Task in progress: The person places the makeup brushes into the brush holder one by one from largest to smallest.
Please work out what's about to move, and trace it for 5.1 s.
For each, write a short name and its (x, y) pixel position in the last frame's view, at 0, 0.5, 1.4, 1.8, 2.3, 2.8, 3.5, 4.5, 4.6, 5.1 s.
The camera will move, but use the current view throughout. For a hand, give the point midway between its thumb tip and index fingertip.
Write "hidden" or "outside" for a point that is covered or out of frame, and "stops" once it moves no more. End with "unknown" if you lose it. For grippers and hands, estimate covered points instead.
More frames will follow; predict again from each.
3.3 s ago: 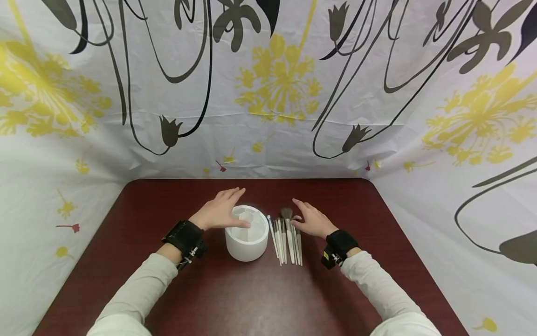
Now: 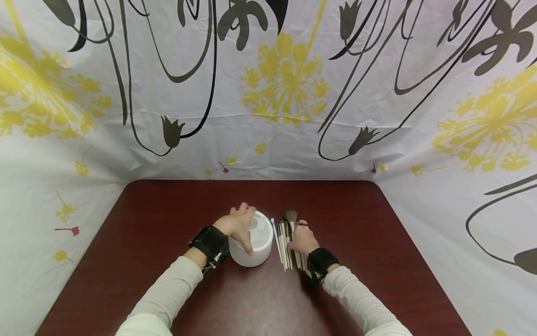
large fluffy dark powder brush: (294, 235) (294, 234) (297, 225) (297, 224) (298, 222) (295, 216) (288, 212) (281, 208) (281, 207) (273, 207)
right hand: (298, 243) (297, 238) (300, 225) (299, 224) (300, 222) (297, 216) (291, 215) (284, 210) (283, 209) (276, 206)

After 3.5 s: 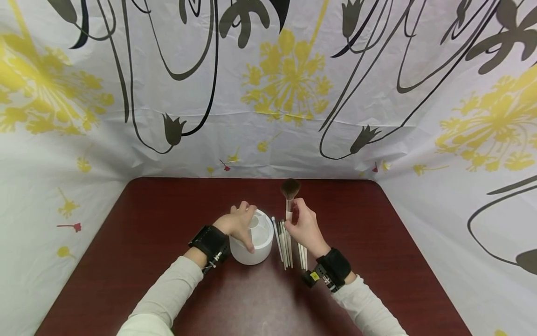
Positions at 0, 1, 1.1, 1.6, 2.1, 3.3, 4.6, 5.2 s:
large fluffy dark powder brush: (289, 210) (281, 206) (281, 205) (274, 204) (270, 207) (266, 214) (261, 215) (258, 210)
right hand: (292, 213) (285, 208) (284, 207) (277, 205) (273, 208) (270, 217) (269, 222) (270, 224)

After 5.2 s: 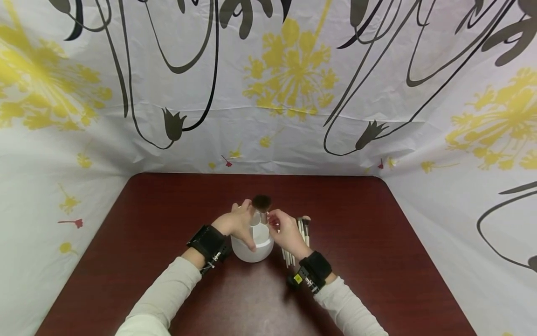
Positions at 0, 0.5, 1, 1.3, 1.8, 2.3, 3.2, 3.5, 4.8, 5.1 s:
left hand: (262, 228) (262, 228) (259, 228) (256, 227) (251, 228) (251, 227) (256, 229) stops
right hand: (272, 223) (282, 221) (299, 224) (305, 225) (310, 230) (310, 234) (311, 235) (312, 235) (311, 228) (311, 225)

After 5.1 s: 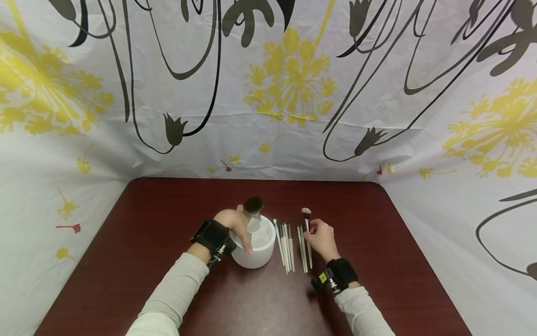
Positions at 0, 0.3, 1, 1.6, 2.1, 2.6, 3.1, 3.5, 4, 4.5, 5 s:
medium tan-tipped makeup brush: (308, 237) (308, 233) (304, 225) (299, 218) (293, 215) (283, 212) (276, 212) (274, 212) (273, 214) (271, 218) (270, 219)
right hand: (311, 230) (310, 226) (306, 219) (302, 213) (297, 209) (288, 207) (282, 206) (280, 208) (278, 211) (276, 219) (275, 225)

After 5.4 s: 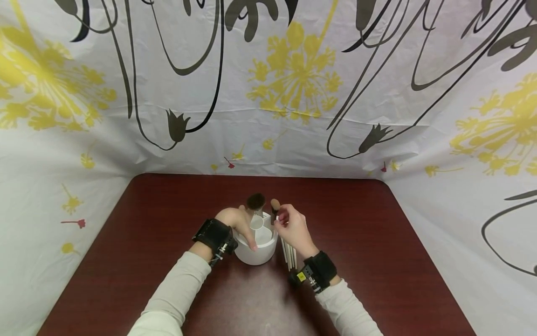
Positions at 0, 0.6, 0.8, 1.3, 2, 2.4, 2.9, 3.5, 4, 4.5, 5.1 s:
medium tan-tipped makeup brush: (274, 220) (263, 211) stops
slim flat dark-tipped makeup brush: (294, 245) (294, 245) (294, 245) (294, 245) (293, 245) (294, 245) (294, 245) (295, 242) (296, 235) (296, 228) (297, 222)
right hand: (281, 217) (301, 215) (299, 222) (297, 232) (296, 235) (296, 236) (297, 234) (297, 231) (299, 224) (298, 216) (299, 210)

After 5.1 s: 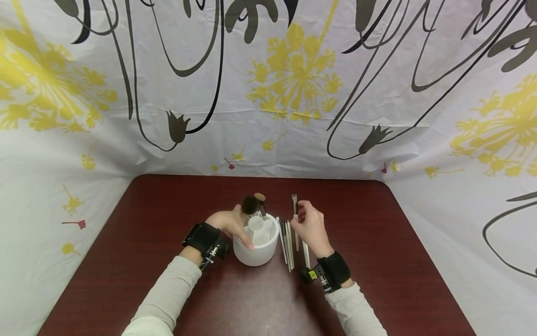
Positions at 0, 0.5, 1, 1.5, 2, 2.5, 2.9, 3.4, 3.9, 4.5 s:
slim flat dark-tipped makeup brush: (296, 223) (295, 218) (292, 214) (286, 211) (278, 212) (275, 218) (274, 221) (274, 223) (273, 225) (271, 234)
right hand: (299, 211) (300, 207) (298, 203) (292, 200) (284, 204) (282, 210) (280, 213) (280, 217) (279, 219) (285, 216)

